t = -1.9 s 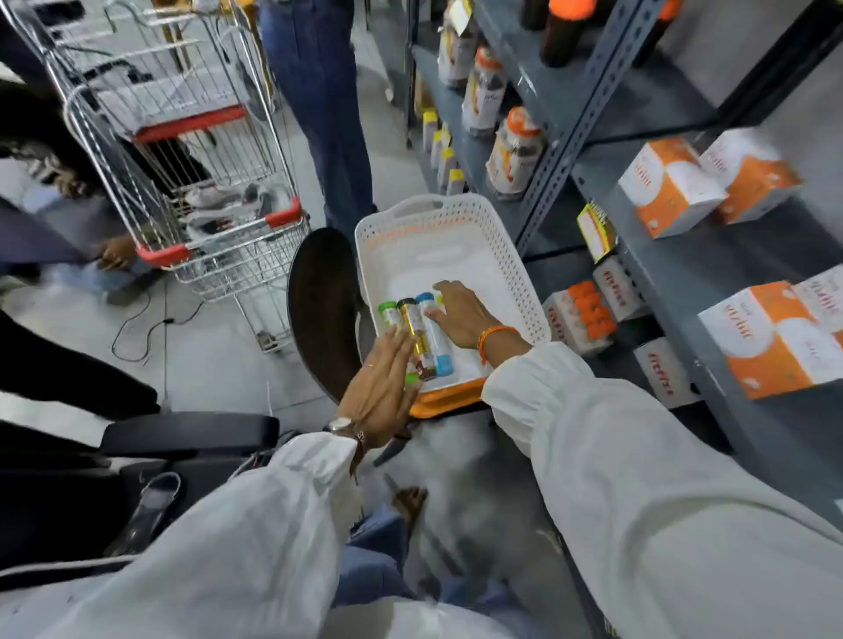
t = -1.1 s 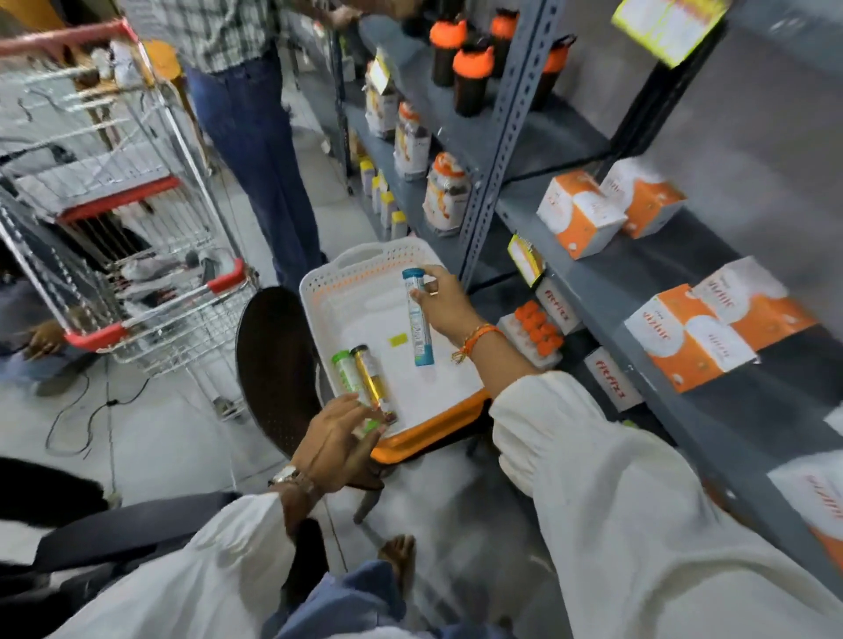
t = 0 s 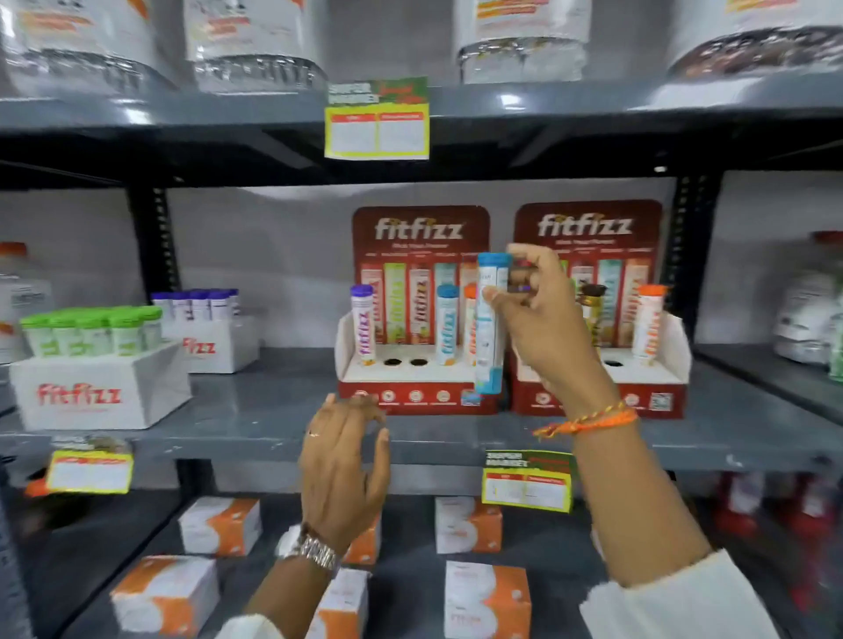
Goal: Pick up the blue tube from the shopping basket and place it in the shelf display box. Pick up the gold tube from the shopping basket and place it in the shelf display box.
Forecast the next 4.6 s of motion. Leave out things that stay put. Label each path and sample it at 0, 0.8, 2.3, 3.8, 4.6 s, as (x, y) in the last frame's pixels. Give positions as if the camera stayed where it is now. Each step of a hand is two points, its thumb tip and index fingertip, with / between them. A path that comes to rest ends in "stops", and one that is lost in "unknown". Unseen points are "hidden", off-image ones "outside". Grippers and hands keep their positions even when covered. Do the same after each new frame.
blue-capped tube: (491, 323) (633, 317) (634, 322) hidden hidden
left hand: (379, 427)/(378, 414) (419, 435)/(420, 426) (420, 432)/(408, 426) (282, 571)/(291, 539) outside
right hand: (487, 288)/(503, 249) (631, 305)/(634, 269) (629, 281)/(623, 276) (361, 377)/(331, 364) outside

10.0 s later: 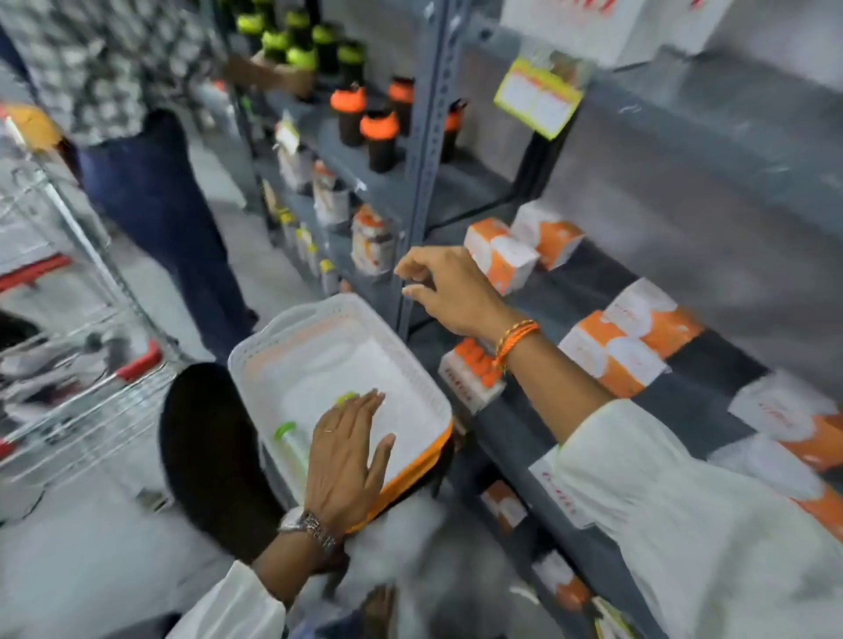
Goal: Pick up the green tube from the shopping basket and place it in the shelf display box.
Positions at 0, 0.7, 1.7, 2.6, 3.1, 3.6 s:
green-capped tube: (294, 452) (299, 466) (632, 188) outside outside outside
left hand: (389, 434)/(383, 398) (335, 543)/(348, 508) (493, 364)/(508, 340) (822, 199)/(840, 172) (828, 189)/(837, 160) (810, 213)/(825, 181)
right hand: (412, 291)/(408, 277) (277, 445)/(282, 428) (549, 171)/(554, 149) outside outside outside

